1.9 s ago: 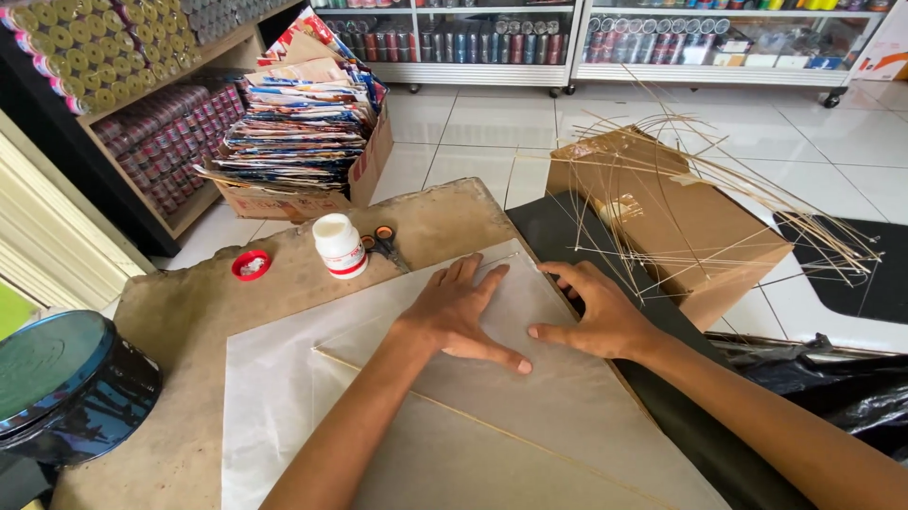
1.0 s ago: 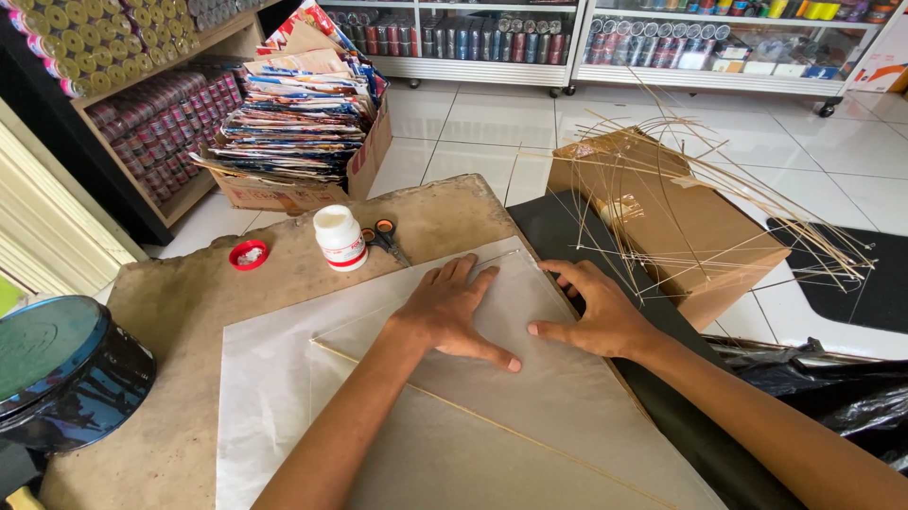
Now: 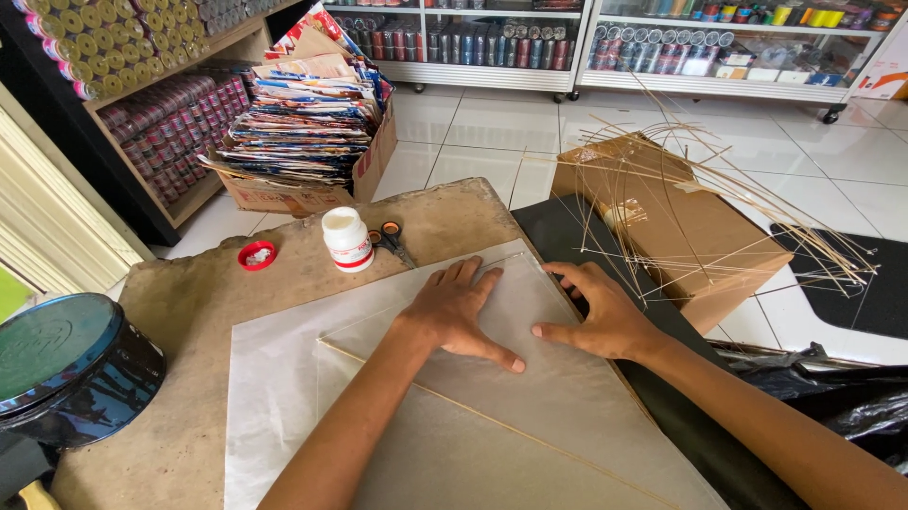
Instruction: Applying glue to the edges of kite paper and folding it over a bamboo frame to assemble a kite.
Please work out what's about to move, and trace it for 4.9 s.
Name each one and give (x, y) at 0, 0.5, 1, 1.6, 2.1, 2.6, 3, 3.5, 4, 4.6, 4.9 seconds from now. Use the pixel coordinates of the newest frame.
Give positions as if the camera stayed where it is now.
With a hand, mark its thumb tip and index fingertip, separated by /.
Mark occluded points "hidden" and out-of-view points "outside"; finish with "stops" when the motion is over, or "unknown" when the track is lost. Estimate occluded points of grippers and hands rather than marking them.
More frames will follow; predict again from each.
left hand: (528, 374)/(498, 275) (530, 379)/(519, 277) (535, 380)/(533, 267) (533, 379)/(530, 272) (531, 377)/(523, 270) stops
right hand: (537, 333)/(545, 268) (535, 331)/(542, 273) (538, 333)/(544, 274) (539, 335)/(545, 277) (536, 335)/(543, 278) (537, 334)/(542, 276) (537, 334)/(541, 280) (539, 333)/(544, 285) stops

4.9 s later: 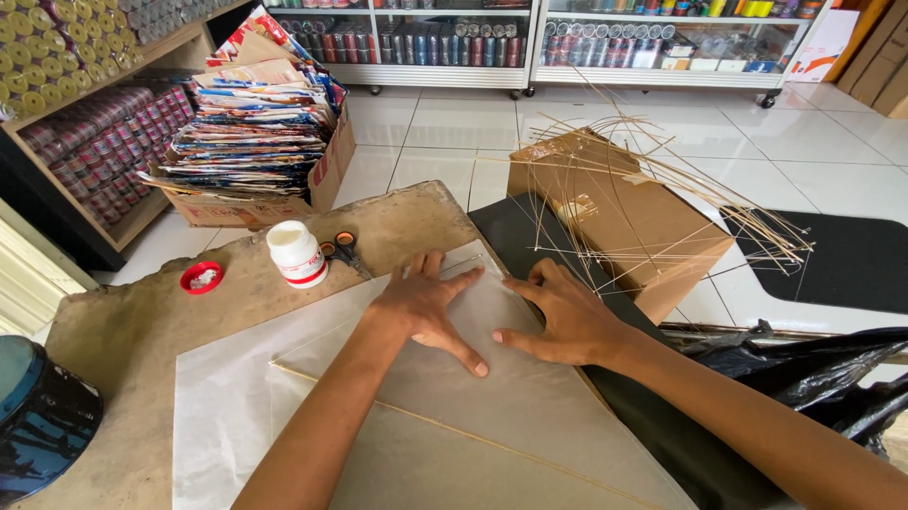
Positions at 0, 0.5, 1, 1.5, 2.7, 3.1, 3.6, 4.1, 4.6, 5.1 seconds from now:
left hand: (490, 380)/(480, 270) (490, 380)/(480, 268) (501, 372)/(483, 260) (502, 373)/(480, 261) (501, 373)/(473, 260) (498, 371)/(470, 261) (491, 371)/(469, 263) (491, 374)/(470, 262) (507, 360)/(474, 261) (499, 339)/(466, 264)
right hand: (492, 343)/(507, 288) (490, 332)/(506, 272) (486, 335)/(503, 281) (493, 348)/(511, 298) (476, 332)/(483, 250) (492, 339)/(489, 256) (513, 346)/(497, 272) (514, 353)/(496, 273) (512, 348)/(495, 276) (494, 294)/(492, 266)

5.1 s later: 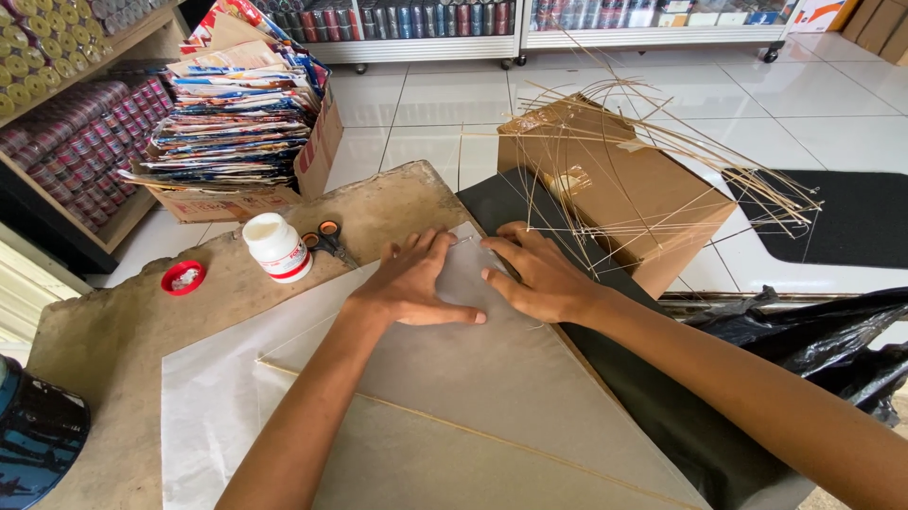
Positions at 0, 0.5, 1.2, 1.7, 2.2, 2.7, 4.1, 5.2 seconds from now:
left hand: (491, 323)/(455, 246) (489, 323)/(453, 253) (489, 326)/(454, 255) (489, 327)/(453, 255) (488, 325)/(453, 255) (488, 322)/(454, 253) (303, 361)/(306, 363) (335, 354)/(337, 344)
right hand: (484, 277)/(483, 247) (498, 289)/(490, 254) (511, 313)/(486, 259) (529, 334)/(499, 273) (528, 341)/(499, 278) (533, 312)/(513, 279) (472, 299)/(494, 305) (472, 260)/(460, 247)

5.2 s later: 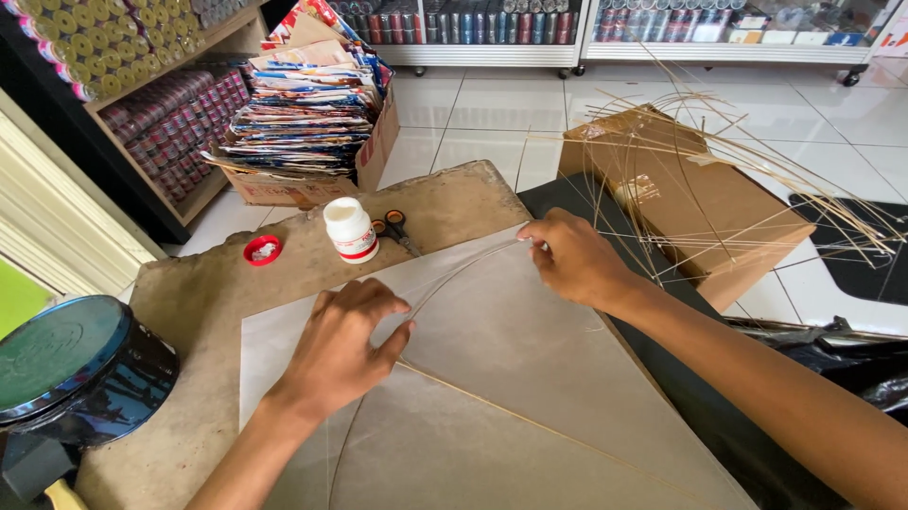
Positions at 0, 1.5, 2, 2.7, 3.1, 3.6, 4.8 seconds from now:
left hand: (405, 325)/(407, 316) (376, 397)/(347, 301) (376, 396)/(348, 302) (375, 391)/(345, 303) (379, 391)/(349, 301) (409, 373)/(384, 293) (487, 257)/(485, 254)
right hand: (537, 254)/(524, 241) (354, 238)/(344, 209) (356, 233)/(344, 206) (351, 243)/(348, 211) (348, 241)/(335, 208) (453, 226)/(442, 204) (531, 271)/(530, 231)

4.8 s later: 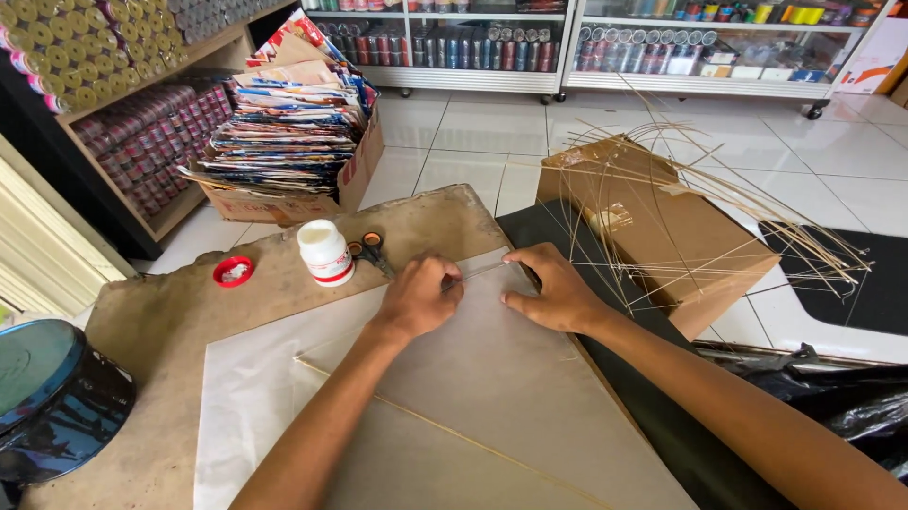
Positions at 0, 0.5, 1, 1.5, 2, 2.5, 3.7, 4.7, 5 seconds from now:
right hand: (507, 300)/(506, 259) (505, 299)/(505, 257) (499, 302)/(505, 259) (498, 302)/(506, 262) (500, 303)/(506, 256) (508, 303)/(495, 251) (510, 301)/(493, 246) stops

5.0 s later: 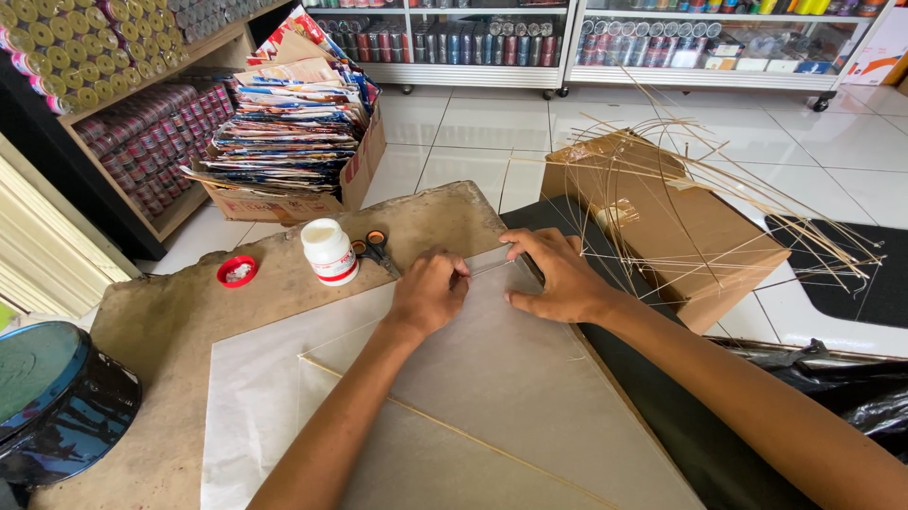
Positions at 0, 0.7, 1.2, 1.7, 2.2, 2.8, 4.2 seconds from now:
left hand: (466, 282)/(467, 277) (479, 285)/(479, 285) (479, 289)/(479, 282) (482, 294)/(480, 277) (482, 281)/(480, 274) (480, 271)/(475, 271) (477, 281)/(480, 281)
right hand: (515, 300)/(499, 240) (514, 300)/(501, 238) (512, 303)/(507, 239) (522, 323)/(526, 257) (518, 308)/(512, 245) (520, 287)/(500, 236) (521, 288)/(500, 238)

